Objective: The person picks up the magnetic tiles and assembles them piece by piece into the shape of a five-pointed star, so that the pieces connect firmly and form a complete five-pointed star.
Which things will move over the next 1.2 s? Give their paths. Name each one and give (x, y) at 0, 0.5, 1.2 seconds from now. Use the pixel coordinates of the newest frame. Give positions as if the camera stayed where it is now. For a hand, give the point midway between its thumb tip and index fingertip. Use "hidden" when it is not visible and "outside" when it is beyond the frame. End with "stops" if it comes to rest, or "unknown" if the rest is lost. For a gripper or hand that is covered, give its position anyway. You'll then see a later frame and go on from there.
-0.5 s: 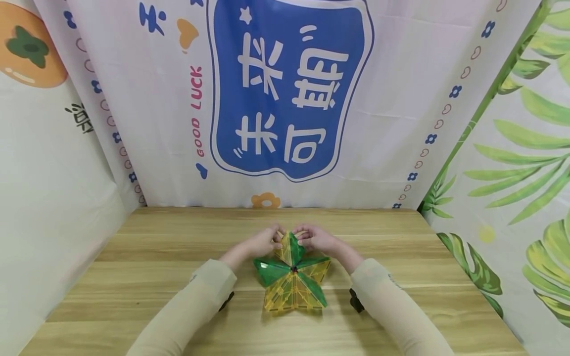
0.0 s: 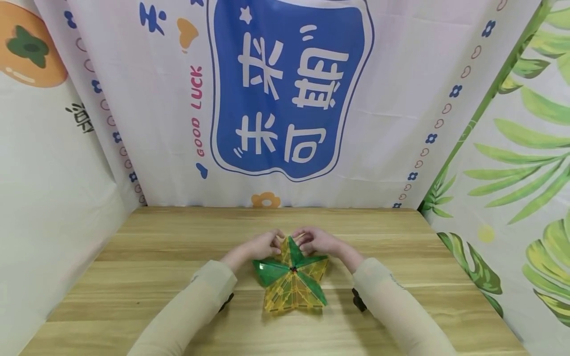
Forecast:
left hand: (275, 244) (261, 250) (251, 261)
right hand: (289, 242) (310, 247) (317, 254)

